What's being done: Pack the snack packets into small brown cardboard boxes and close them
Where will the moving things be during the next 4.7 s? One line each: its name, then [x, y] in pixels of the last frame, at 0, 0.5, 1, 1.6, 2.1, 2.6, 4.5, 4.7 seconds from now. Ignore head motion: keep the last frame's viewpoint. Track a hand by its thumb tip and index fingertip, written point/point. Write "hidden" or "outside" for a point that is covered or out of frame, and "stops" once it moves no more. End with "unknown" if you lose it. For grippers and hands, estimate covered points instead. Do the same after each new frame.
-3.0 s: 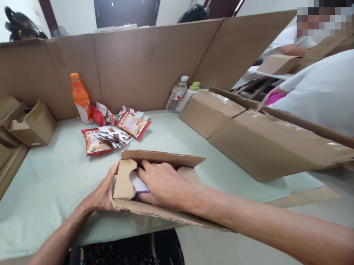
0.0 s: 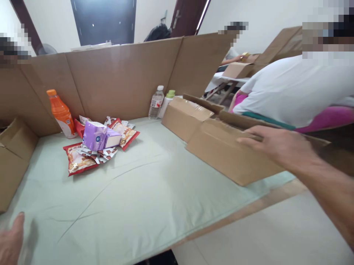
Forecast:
small brown cardboard box with printed flaps: [243, 151] [143, 233] [141, 244] [143, 250] [146, 247] [150, 250] [31, 217] [26, 189]
orange and white nut pouch: hidden [151, 240] [151, 240] [149, 249] hidden hidden [131, 170] [131, 170]
white pouch with brown squares: hidden [143, 222] [143, 222] [130, 231] [128, 227] [127, 229] [139, 158] [140, 156]
right hand: [235, 137]/[242, 141] [181, 258]/outside [156, 247]/[125, 220] [154, 244]/[134, 231] [144, 238]/[133, 225] [141, 238]/[131, 227] [151, 166]/[149, 166] [151, 166]/[148, 165]

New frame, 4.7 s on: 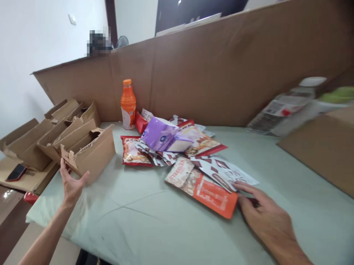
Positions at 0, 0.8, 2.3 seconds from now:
small brown cardboard box with printed flaps: [90, 155] [104, 121] [104, 121]
white pouch with brown squares: [224, 172] [239, 160] [236, 169]
left hand: [89, 170]/[62, 157] [116, 154]/[108, 148] [142, 205]/[139, 185]
right hand: [237, 192]/[231, 187] [250, 184]/[238, 175] unknown

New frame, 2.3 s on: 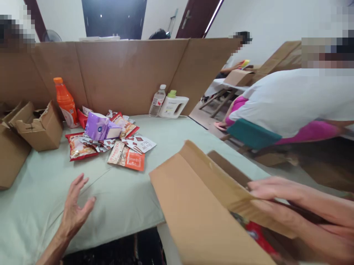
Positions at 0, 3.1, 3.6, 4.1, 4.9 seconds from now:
clear bag of colourful snacks: [256, 234] [256, 234] [136, 136] [134, 134] [136, 139]
red-edged snack packet: [81, 146] [81, 146] [81, 148] [89, 142] [89, 142]
left hand: [91, 193]/[87, 178] [58, 186]/[50, 175] [76, 153]/[67, 146] [94, 147]/[85, 137] [93, 147]/[86, 141]

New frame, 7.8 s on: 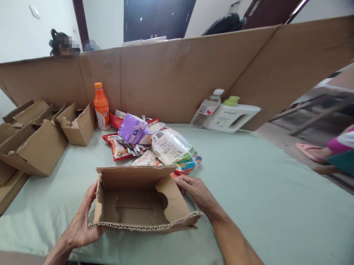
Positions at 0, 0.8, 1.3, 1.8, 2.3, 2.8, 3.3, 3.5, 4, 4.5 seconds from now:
taped brown cardboard box: [141, 200] [135, 197] [129, 198] [122, 198] [121, 201] [142, 201] [137, 199] [136, 198] [139, 203] [139, 205]
orange and white nut pouch: [152, 160] [152, 160] [155, 159] [158, 164] [177, 180] [158, 175] [126, 203] [124, 204] [125, 201] [125, 201]
left hand: [105, 219]/[99, 181] [100, 216]/[96, 181] [94, 219]/[89, 183] [89, 222]/[83, 188] [85, 221]/[83, 187] [101, 215]/[100, 177] [97, 214]/[98, 179] [94, 218]/[96, 179] [92, 226]/[92, 183] [97, 228]/[93, 184]
right hand: [171, 177]/[175, 187] [168, 185]/[163, 178] [158, 186]/[151, 176] [157, 179]/[153, 180] [186, 173]/[184, 176] [207, 165]/[198, 155] [143, 190]/[139, 198] [149, 196]/[143, 204] [160, 140]/[155, 144] [140, 154]/[135, 150]

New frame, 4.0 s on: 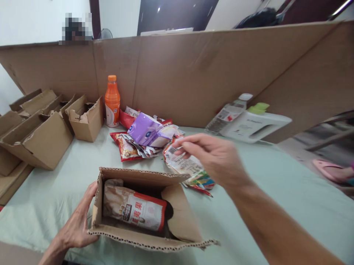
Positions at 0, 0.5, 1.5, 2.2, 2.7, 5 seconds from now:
taped brown cardboard box: [148, 210] [148, 212] [147, 204] [148, 209] [151, 216] [155, 215]
white pouch with brown print: [147, 150] [144, 149] [148, 146] hidden hidden [144, 208]
left hand: [96, 228]/[99, 183] [103, 231]/[100, 184] [99, 223]/[101, 184] [101, 225]/[105, 187] [102, 226]/[108, 191] [106, 221]/[109, 193]
right hand: [182, 144]/[174, 148] [150, 155]/[144, 150] [158, 151]/[157, 161] unknown

